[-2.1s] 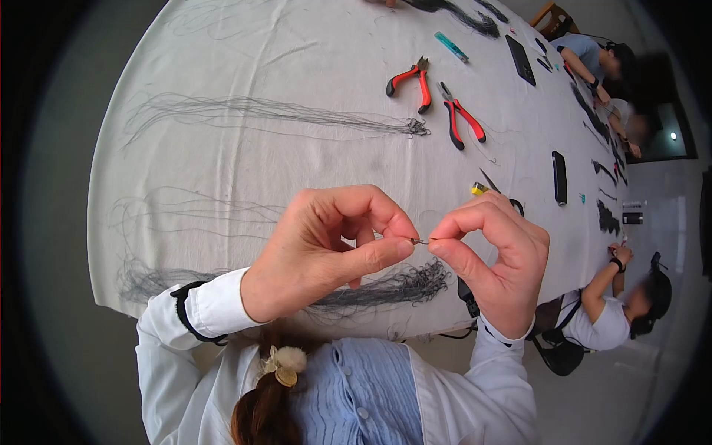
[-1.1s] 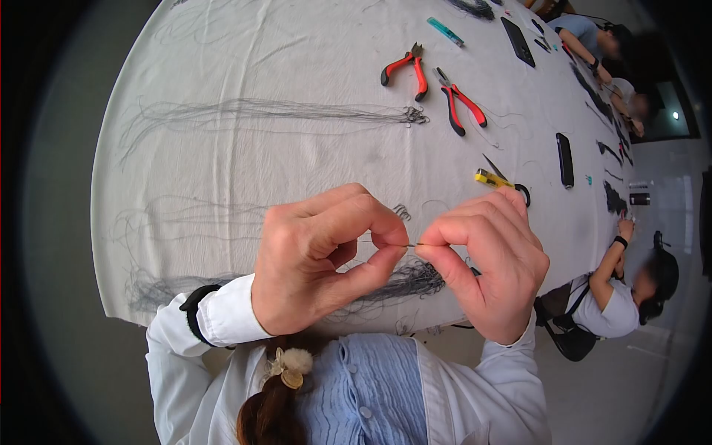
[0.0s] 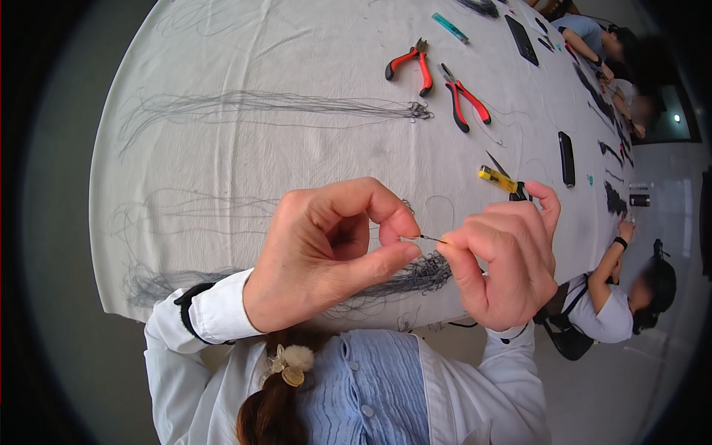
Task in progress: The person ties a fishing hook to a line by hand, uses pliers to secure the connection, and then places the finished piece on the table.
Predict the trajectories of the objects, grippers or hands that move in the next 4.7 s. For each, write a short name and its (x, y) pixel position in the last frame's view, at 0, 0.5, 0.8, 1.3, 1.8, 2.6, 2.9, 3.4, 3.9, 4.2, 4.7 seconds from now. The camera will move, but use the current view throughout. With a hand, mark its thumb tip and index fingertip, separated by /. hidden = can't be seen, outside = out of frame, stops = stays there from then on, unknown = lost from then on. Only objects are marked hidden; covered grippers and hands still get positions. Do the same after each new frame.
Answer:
fishing hook with thin line: (434, 239) (424, 244) (420, 245) (418, 252) (420, 244) (416, 240) (416, 239) (417, 252) (415, 242) stops
left hand: (404, 259)/(398, 239) (402, 256)/(392, 242) (397, 253)/(389, 246) (395, 255)/(393, 251) (399, 251)/(397, 237) (392, 249)/(386, 236) (387, 242)/(386, 228) (398, 260)/(395, 245) (397, 258)/(392, 242) (388, 244)/(383, 228) (385, 244)/(385, 238)
right hand: (437, 236)/(461, 236) (430, 241)/(451, 238) (430, 245)/(449, 240) (427, 246)/(440, 248) (430, 241)/(443, 243) (434, 241)/(445, 242) (434, 239)/(428, 244) (427, 242)/(407, 258) (428, 223)/(409, 224) (421, 240)/(436, 227) (428, 241)/(438, 236)

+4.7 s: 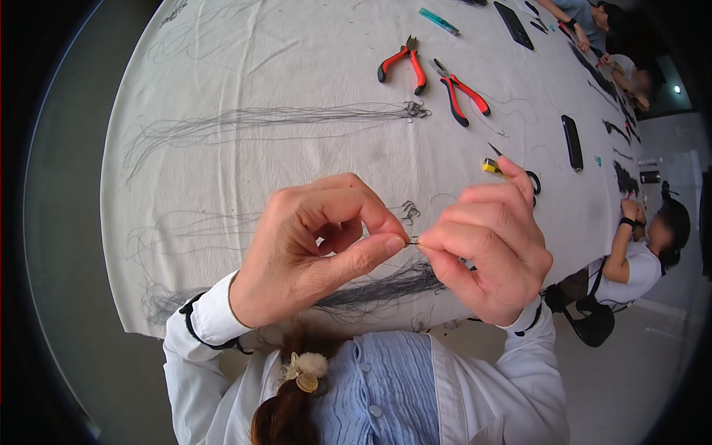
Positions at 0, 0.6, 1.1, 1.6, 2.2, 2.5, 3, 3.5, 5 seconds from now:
fishing hook with thin line: (413, 240) (406, 254) (424, 242) (415, 249) (405, 251) (405, 262) (429, 245) (420, 248) (419, 257)
left hand: (384, 250)/(384, 243) (376, 253)/(389, 249) (387, 265)/(385, 230) (393, 261)/(388, 255) (383, 258)/(374, 261) (385, 271)/(373, 261) (406, 267)/(399, 245) (401, 266)/(391, 249) (397, 261)/(394, 253)
right hand: (429, 243)/(437, 237) (426, 254)/(435, 250) (436, 249)/(445, 245) (436, 251)/(437, 251) (394, 302)/(424, 252) (416, 248)/(429, 249) (441, 252)/(451, 249) (437, 251)/(442, 253) (436, 260)/(444, 256)

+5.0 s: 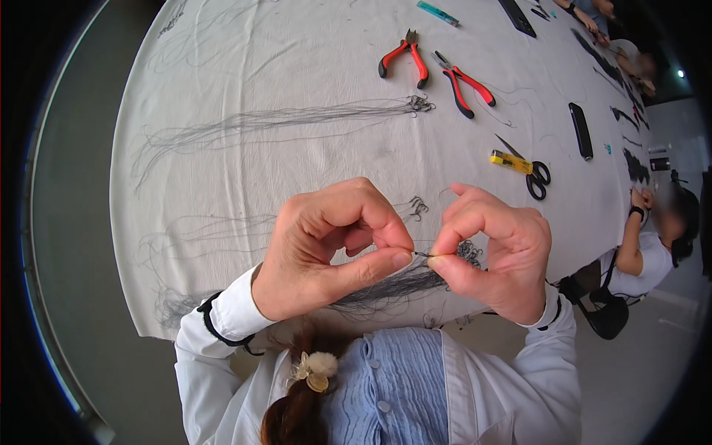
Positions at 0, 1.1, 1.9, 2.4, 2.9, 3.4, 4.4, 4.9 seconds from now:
fishing hook with thin line: (423, 255) (432, 226) (391, 227) (404, 232) (406, 231) (408, 236) (406, 241) (394, 231)
left hand: (401, 259)/(397, 252) (384, 263)/(363, 253) (379, 234)/(371, 232) (389, 242)/(377, 232) (374, 240)/(370, 230) (372, 241)/(372, 233) (378, 246)/(373, 236) (364, 237)/(358, 233)
right hand: (441, 257)/(449, 254) (444, 235)/(457, 238) (403, 239)/(400, 240) (415, 238)/(423, 223) (417, 240)/(421, 228) (422, 240)/(427, 231) (421, 243)/(425, 234) (412, 257)/(395, 223)

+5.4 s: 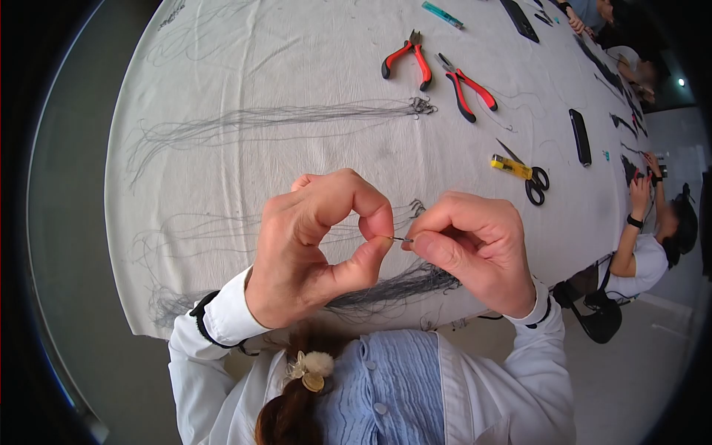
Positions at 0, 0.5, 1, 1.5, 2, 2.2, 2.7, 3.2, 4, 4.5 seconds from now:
fishing hook with thin line: (400, 238) (401, 237) (402, 244) (409, 253) (406, 243) (406, 241) (407, 243) (408, 239) stops
left hand: (381, 250)/(374, 240) (376, 244)/(366, 236) (379, 251)/(365, 242) (380, 258)/(374, 253) (378, 252)/(364, 244) (378, 254)/(365, 242) (379, 252)/(372, 245) (366, 243)/(379, 255) (375, 254)/(376, 233) (394, 251)/(382, 238)
right hand: (419, 236)/(422, 240) (430, 251)/(435, 210) (421, 247)/(427, 237) (425, 253)/(421, 248) (427, 239)/(418, 226) (420, 250)/(421, 237) (417, 245)/(426, 238) (417, 246)/(424, 237) (424, 236)/(432, 232) (417, 254)/(418, 234)

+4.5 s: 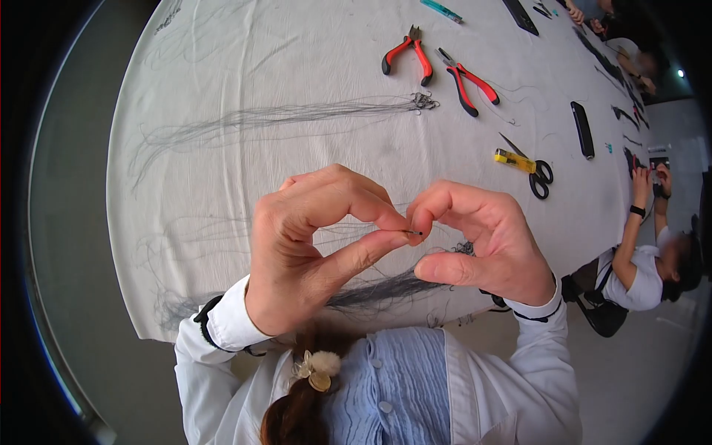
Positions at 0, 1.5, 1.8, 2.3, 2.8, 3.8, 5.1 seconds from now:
fishing hook with thin line: (412, 233) (408, 232) (408, 237) (370, 175) (390, 216) (604, 139) (421, 216)
left hand: (399, 248)/(387, 235) (393, 226)/(394, 226) (396, 232)/(392, 231) (347, 178)/(351, 178) (371, 214)/(378, 212) (359, 275)/(340, 285) (185, 241)/(191, 221)
right hand: (422, 251)/(423, 230) (432, 244)/(412, 243) (433, 243)/(410, 246) (456, 232)/(440, 240) (446, 225)/(439, 200) (610, 152)/(592, 148) (476, 207)/(479, 203)

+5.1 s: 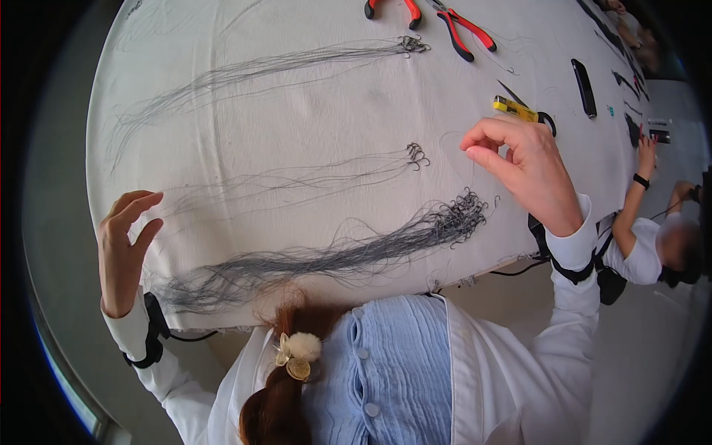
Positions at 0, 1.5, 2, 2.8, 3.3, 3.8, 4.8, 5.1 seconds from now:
fishing hook with thin line: hidden hidden (407, 263) (393, 272) (385, 259) (385, 263) (401, 268) (394, 242)
left hand: (155, 221)/(159, 197) (400, 285)/(396, 313) (353, 285)/(346, 279) (386, 290)/(380, 281) (379, 292)/(365, 287) (381, 292)/(372, 289) (386, 291)/(378, 288) (377, 251)/(375, 252)
right hand: (476, 157)/(480, 152) (478, 303)/(483, 268) (429, 267)/(430, 262) (418, 278)/(417, 277) (424, 272)/(422, 267) (425, 263)/(423, 256) (421, 261)/(419, 256) (404, 243)/(406, 235)

